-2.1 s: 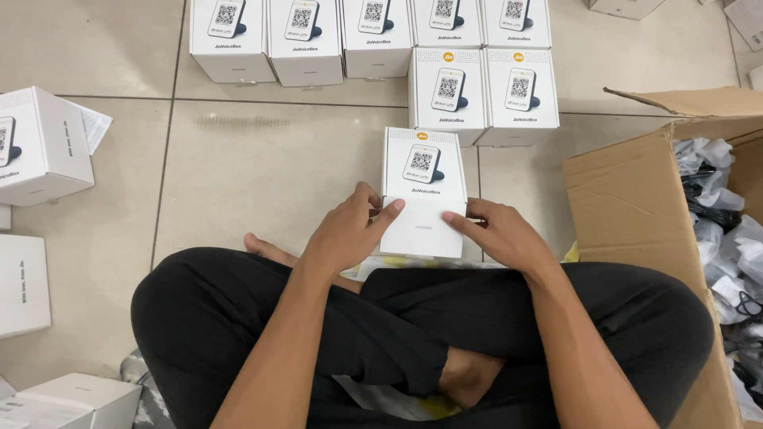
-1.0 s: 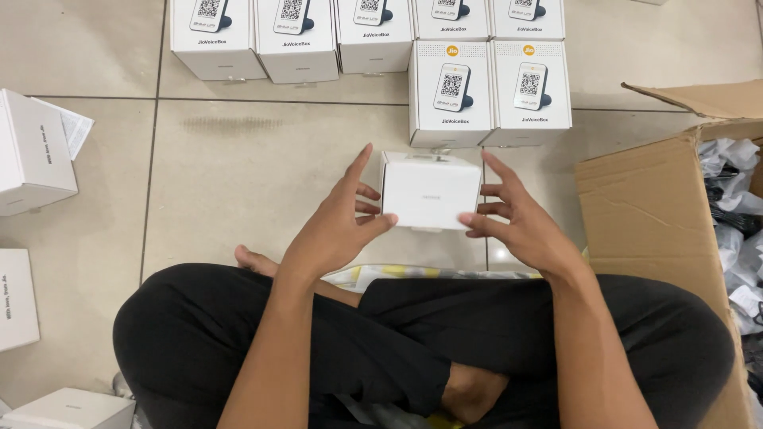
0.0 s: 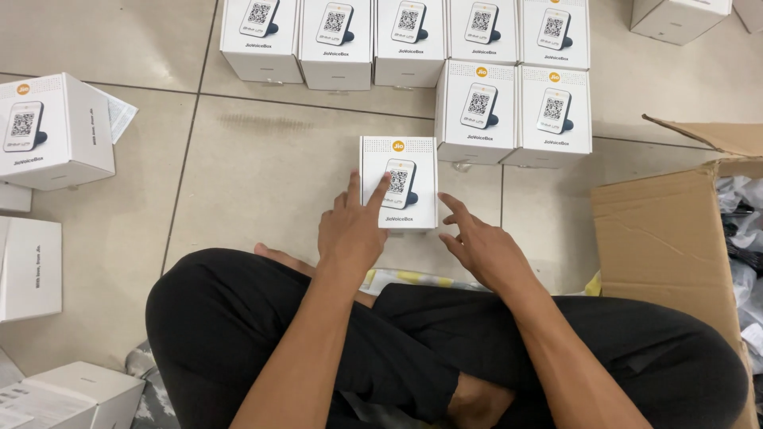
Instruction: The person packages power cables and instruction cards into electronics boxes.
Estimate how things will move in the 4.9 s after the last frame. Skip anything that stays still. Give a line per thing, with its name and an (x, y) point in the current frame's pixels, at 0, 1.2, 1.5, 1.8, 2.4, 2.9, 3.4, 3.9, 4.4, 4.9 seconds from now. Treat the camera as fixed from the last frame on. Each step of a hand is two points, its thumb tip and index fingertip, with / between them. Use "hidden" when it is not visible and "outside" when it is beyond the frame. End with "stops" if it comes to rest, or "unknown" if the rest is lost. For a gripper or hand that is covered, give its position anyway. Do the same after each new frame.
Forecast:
white JioVoiceBox box: (398, 184) (408, 105) (409, 112) stops
white JioVoiceBox box: hidden hidden hidden hidden hidden outside outside outside outside (397, 192)
left hand: (384, 230)/(387, 173) (400, 164)/(384, 98) (418, 183)/(394, 121) (437, 250)/(433, 195) (437, 258)/(432, 210) (324, 250)/(304, 191) outside outside outside (301, 224)/(289, 172)
right hand: (442, 238)/(445, 194) (444, 223)/(446, 207) (455, 224)/(460, 203) (461, 240)/(469, 217) (458, 254)/(464, 218) (411, 242)/(418, 200) outside outside outside (510, 270)/(482, 224)

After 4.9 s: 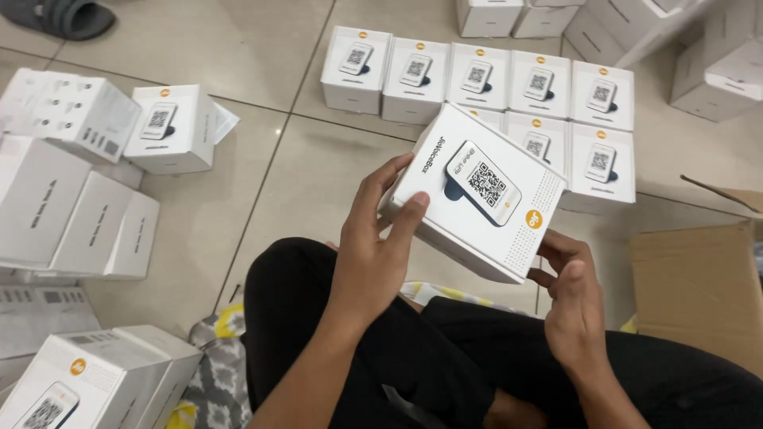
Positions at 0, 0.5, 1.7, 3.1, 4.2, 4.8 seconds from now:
white JioVoiceBox box: (477, 193) (502, 222) (488, 237) (493, 224) (506, 247) (493, 236)
left hand: (418, 193)/(404, 158) (470, 173)/(477, 167) (464, 267)/(437, 259) (462, 260)/(450, 244) (467, 234)/(445, 215) (473, 273)/(450, 264)
right hand: (579, 263)/(546, 233) (569, 239)/(544, 246) (527, 267)/(519, 276) (527, 265)/(524, 268) (551, 251)/(578, 245) (531, 262)/(531, 280)

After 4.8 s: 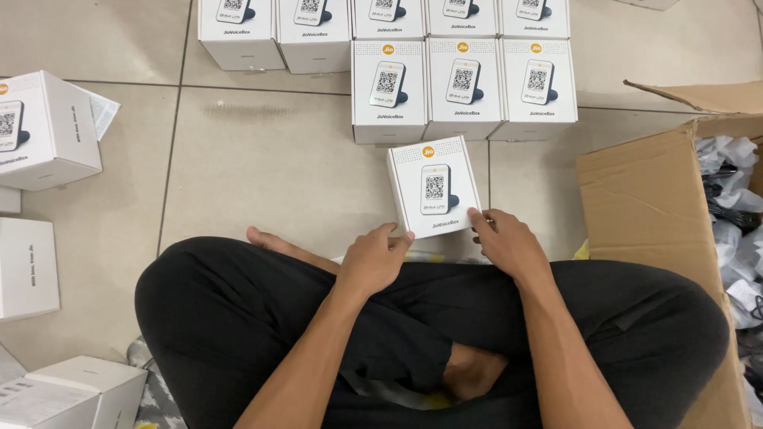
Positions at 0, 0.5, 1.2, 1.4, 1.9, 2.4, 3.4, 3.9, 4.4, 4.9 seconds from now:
left hand: (413, 237)/(393, 229) (394, 231)/(387, 224) (394, 225)/(386, 209) (403, 224)/(383, 200) (397, 197)/(396, 175) (399, 195)/(398, 172) (407, 229)/(393, 200) (410, 201)/(388, 214) (407, 235)/(382, 209) (401, 236)/(383, 210)
right hand: (472, 210)/(478, 227) (468, 213)/(477, 212) (481, 208)/(479, 209) (479, 208)/(477, 207) (451, 221)/(498, 181) (455, 227)/(475, 165) (500, 193)/(496, 181) (495, 197)/(491, 187) (507, 191)/(505, 186) (534, 85)/(580, 50)

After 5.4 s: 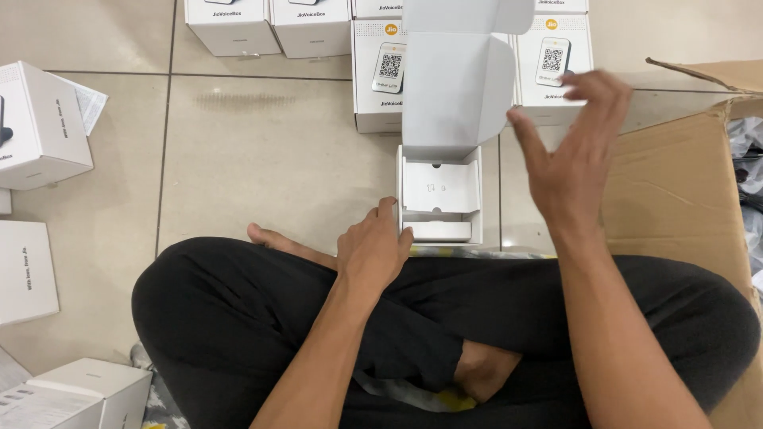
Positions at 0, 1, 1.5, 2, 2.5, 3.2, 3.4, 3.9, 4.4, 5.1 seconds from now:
white JioVoiceBox box: (440, 193) (438, 194) (437, 194) (437, 195) (436, 195) (451, 205) stops
left hand: (408, 231)/(388, 204) (410, 231)/(391, 207) (409, 232)/(390, 208) (410, 231)/(391, 211) (412, 231)/(390, 206) (458, 215)/(412, 173) (547, 265)/(525, 210) outside outside outside
right hand: (503, 128)/(569, 84) (454, 209)/(443, 176) (465, 170)/(451, 151) (458, 173)/(459, 140) (451, 206)/(453, 165) (592, 232)/(582, 206) (695, 294)/(692, 265) outside outside outside

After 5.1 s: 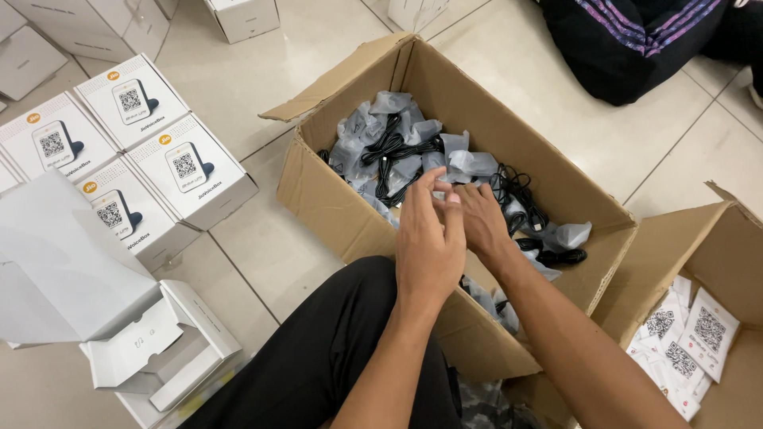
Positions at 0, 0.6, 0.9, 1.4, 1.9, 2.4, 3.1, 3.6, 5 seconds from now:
coiled black cable: hidden hidden hidden (448, 183) (319, 244) (94, 412) (118, 388) (89, 405) (84, 403)
plastic-wrapped power adapter: hidden hidden hidden (467, 186) (375, 247) (136, 308) (158, 322) (126, 398) (141, 371)
left hand: (455, 197)/(444, 171) (320, 198)/(324, 161) (334, 195)/(334, 158) (348, 190)/(352, 156) (327, 261)/(351, 234) (105, 417)/(97, 404) (115, 409)/(109, 399) (82, 421)/(66, 416) (121, 407)/(55, 375)
right hand: (443, 214)/(446, 198) (418, 189)/(422, 170) (413, 190)/(405, 181) (454, 198)/(464, 194) (346, 266)/(347, 231) (94, 353)/(125, 294) (133, 356)/(148, 303) (144, 403)/(113, 387) (161, 372)/(104, 333)

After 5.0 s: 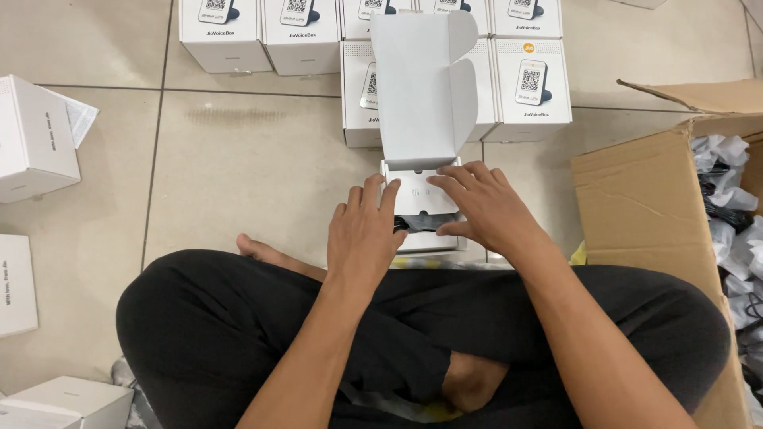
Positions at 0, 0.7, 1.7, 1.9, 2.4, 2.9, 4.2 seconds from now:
left hand: (401, 235)/(392, 181) (384, 240)/(371, 201) (384, 240)/(373, 200) (382, 238)/(375, 198) (386, 243)/(378, 205) (385, 242)/(390, 184) (397, 244)/(388, 179)
right hand: (442, 233)/(434, 176) (425, 232)/(405, 177) (435, 195)/(424, 165) (434, 198)/(424, 164) (424, 204)/(411, 174) (430, 212)/(408, 175) (431, 219)/(410, 186)

